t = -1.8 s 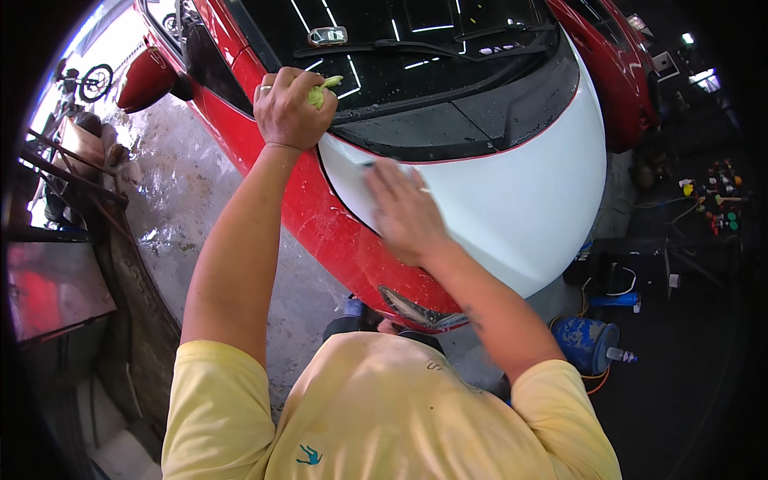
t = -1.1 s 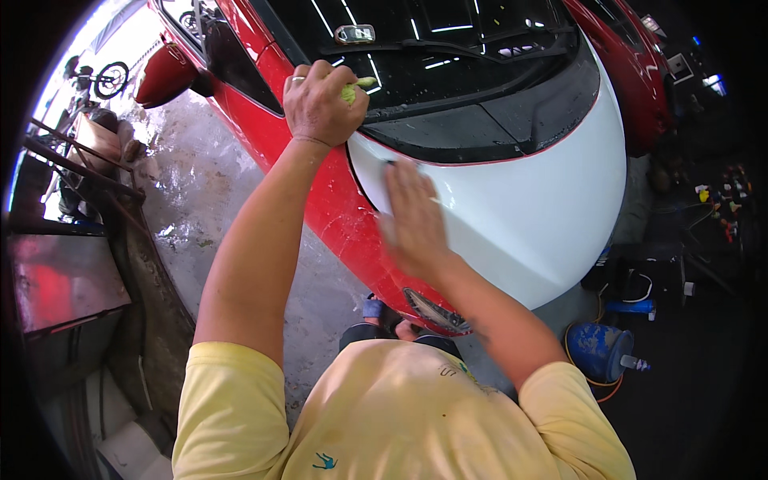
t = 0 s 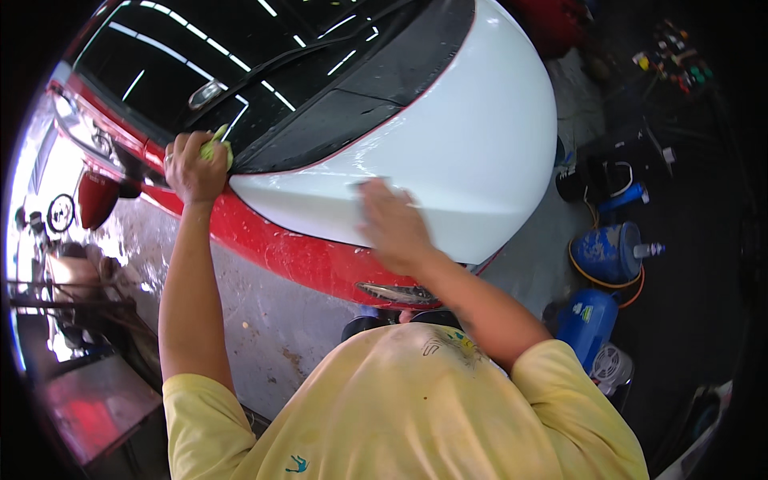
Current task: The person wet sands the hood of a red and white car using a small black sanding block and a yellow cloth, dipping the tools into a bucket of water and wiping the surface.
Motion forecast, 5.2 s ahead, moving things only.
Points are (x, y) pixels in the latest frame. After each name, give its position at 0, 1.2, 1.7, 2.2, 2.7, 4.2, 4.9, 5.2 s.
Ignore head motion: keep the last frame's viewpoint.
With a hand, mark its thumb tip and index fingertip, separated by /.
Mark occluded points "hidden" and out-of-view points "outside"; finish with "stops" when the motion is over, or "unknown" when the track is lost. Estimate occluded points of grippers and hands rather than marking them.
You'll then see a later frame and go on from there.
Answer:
yellow cloth: (215, 150) (442, 140) (431, 141) (511, 183) (535, 158) (513, 154) (552, 137) (555, 94)
small black sanding block: (365, 186) (543, 148) (530, 184) (580, 202) (563, 184) hidden (560, 163) (571, 172)
left hand: (216, 141)/(210, 137) (446, 136)/(446, 132) (437, 145)/(433, 132) (527, 200)/(523, 179) (546, 168)/(541, 152) (517, 166)/(517, 160) (557, 131)/(546, 130) (564, 103)/(549, 91)
right hand: (371, 220)/(374, 184) (530, 158)/(539, 145) (519, 198)/(527, 179) (588, 200)/(578, 195) (567, 182)/(564, 183) (531, 171)/(528, 169) (564, 157)/(559, 156) (574, 164)/(569, 163)

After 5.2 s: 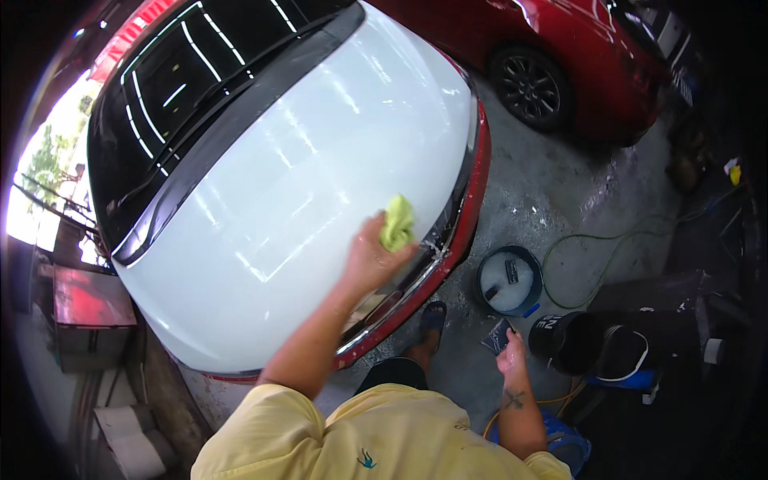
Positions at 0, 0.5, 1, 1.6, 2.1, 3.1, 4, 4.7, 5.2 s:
yellow cloth: (397, 224) (326, 219) (199, 249) (225, 230) (225, 231) (225, 229) (228, 229) (235, 231) (188, 290)
small black sanding block: (498, 336) (481, 416) (319, 317) (292, 325) (247, 350) (247, 350) (329, 319) (254, 356) (276, 342)
left hand: (409, 246)/(393, 217) (345, 257)/(343, 230) (212, 268)/(208, 246) (230, 252)/(233, 228) (231, 252)/(232, 230) (231, 253)/(233, 230) (233, 249)/(236, 227) (241, 262)/(246, 233) (205, 327)/(197, 291)
right hand: (509, 327)/(505, 322) (493, 412)/(490, 407) (318, 329)/(328, 313) (262, 324)/(293, 308) (225, 354)/(243, 335) (227, 343)/(255, 328) (290, 320)/(333, 318) (239, 359)/(259, 348) (261, 344)/(282, 332)

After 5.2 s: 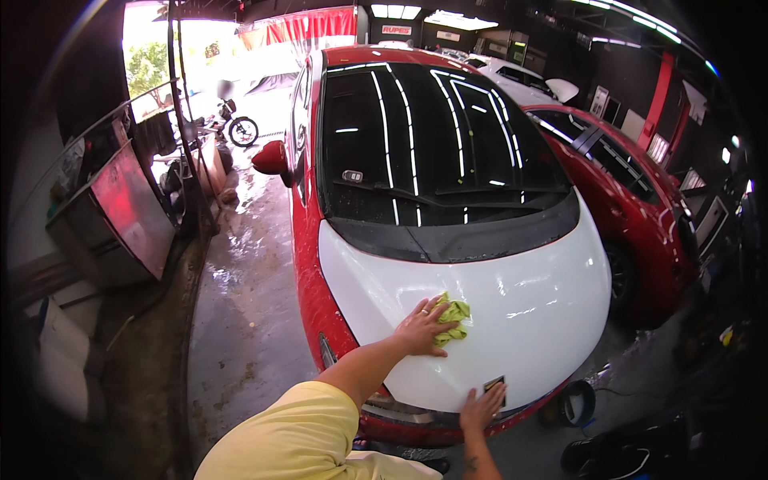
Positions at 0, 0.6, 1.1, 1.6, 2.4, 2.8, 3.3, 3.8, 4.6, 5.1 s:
yellow cloth: (448, 318) (451, 315) (450, 311) (449, 312) (517, 321) (525, 317) stops
small black sanding block: (494, 390) (483, 395) (483, 396) (480, 399) (534, 383) (525, 384) (531, 387) (515, 391) (540, 379) (552, 371)
left hand: (448, 357)/(459, 324) (446, 334)/(465, 318) (452, 340)/(457, 321) (449, 345)/(459, 321) (502, 352)/(520, 336) (515, 347)/(530, 330) stops
right hand: (473, 390)/(502, 383) (458, 405)/(490, 393) (455, 404)/(485, 393) (448, 399)/(479, 394) (520, 372)/(536, 378) (505, 375)/(527, 379) (505, 377)/(526, 386) (493, 378)/(517, 388) (522, 367)/(543, 375) (535, 361)/(553, 365)

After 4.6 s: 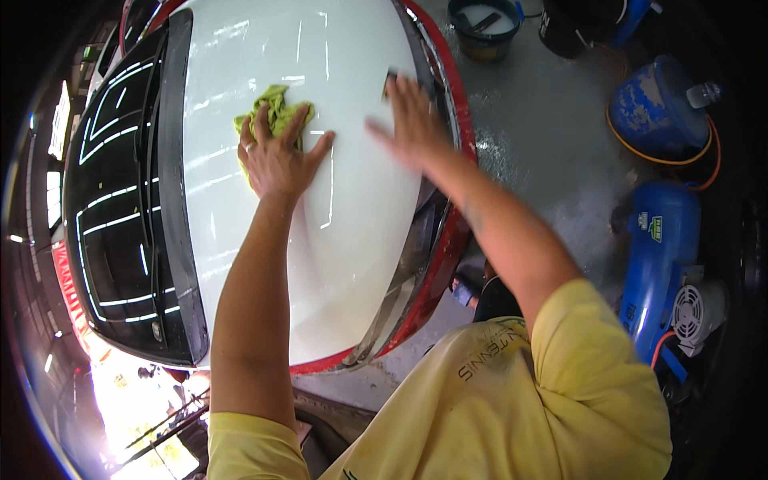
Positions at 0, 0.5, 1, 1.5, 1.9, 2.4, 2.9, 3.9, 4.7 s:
yellow cloth: (275, 120) (274, 120) (278, 76) (270, 52) (272, 43) (270, 42) (270, 41) (248, 11) (245, 19)
small black sanding block: (398, 88) (393, 63) (400, 126) (359, 10) outside outside outside outside outside
left hand: (328, 136)/(305, 107) (329, 141)/(307, 111) (316, 81)/(310, 64) (309, 53)/(298, 40) (310, 47)/(299, 33) (309, 47)/(298, 32) (312, 41)/(296, 28) (285, 10)/(269, 3) (274, 12)/(259, 16)
right hand: (364, 125)/(395, 79) (360, 96)/(384, 57) (376, 180)/(380, 124) (344, 48)/(356, 21) outside outside (345, 11)/outside outside (351, 20)/(339, 0)

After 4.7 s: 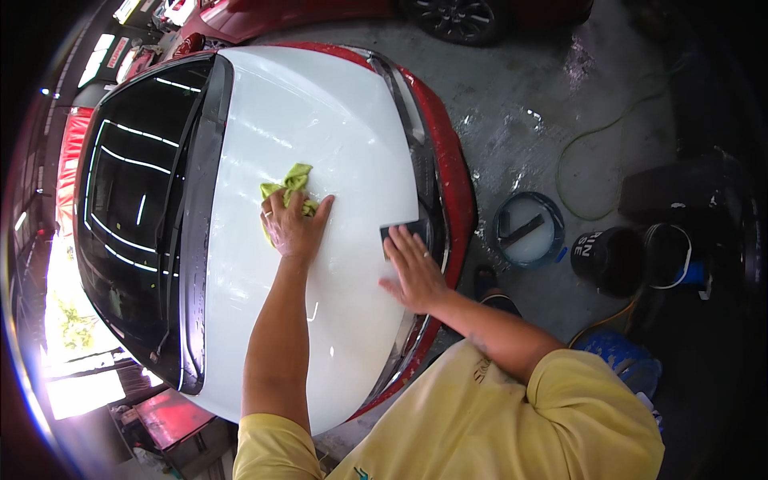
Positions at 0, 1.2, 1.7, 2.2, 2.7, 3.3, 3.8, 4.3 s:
yellow cloth: (289, 193) (314, 127) (311, 130) (311, 132) (312, 128) (318, 173) (260, 353) (262, 355)
small black sanding block: (402, 238) (376, 99) (391, 138) (399, 166) (403, 170) (391, 233) (357, 335) (384, 300)
left hand: (322, 202)/(305, 198) (333, 150)/(323, 136) (332, 149)/(323, 135) (332, 151)/(324, 137) (333, 148)/(326, 132) (339, 182)/(328, 180) (282, 348)/(268, 347) (286, 350)/(270, 348)
right hand: (380, 281)/(388, 236) (354, 133)/(369, 97) (372, 179)/(387, 136) (378, 203)/(383, 157) (391, 215)/(390, 171) (390, 287)/(375, 242) (359, 378)/(339, 344) (369, 341)/(365, 302)

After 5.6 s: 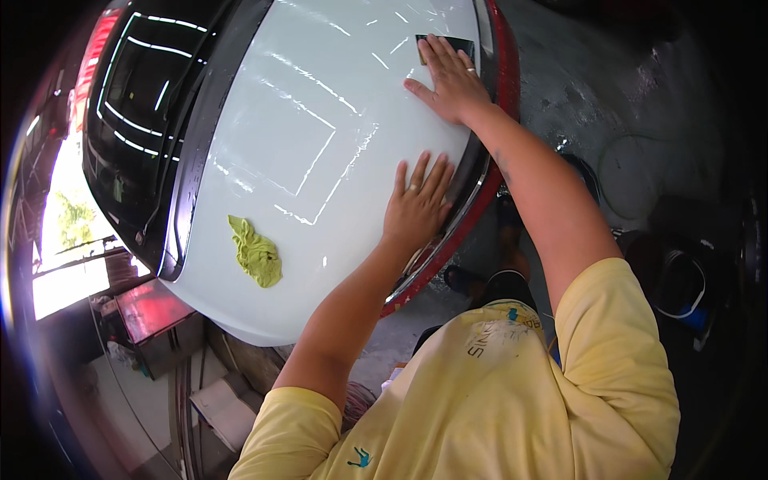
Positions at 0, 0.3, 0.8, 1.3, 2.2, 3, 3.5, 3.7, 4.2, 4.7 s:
yellow cloth: (256, 253) (256, 253) (256, 253) (320, 215) (255, 270) (321, 177) (307, 208) (309, 209) (376, 88) (478, 14)
small black sanding block: (444, 50) (455, 47) (373, 202) (411, 171) (398, 187) (568, 228) (618, 246) (616, 214) (636, 191) (654, 175)
left hand: (449, 206)/(451, 167) (361, 270)/(340, 244) (310, 273)/(270, 277) (372, 205)/(349, 187) (279, 250)/(257, 253) (368, 186)/(322, 168) (340, 220)/(310, 203) (341, 222)/(312, 204) (416, 115)/(395, 89) (487, 48)/(487, 25)
right hand: (406, 82)/(425, 38) (421, 78)/(436, 35) (364, 248)/(350, 206) (424, 199)/(396, 163) (408, 215)/(383, 182) (622, 236)/(625, 228) (618, 250)/(621, 250) (620, 208)/(621, 212) (632, 192)/(639, 190) (653, 180)/(654, 173)

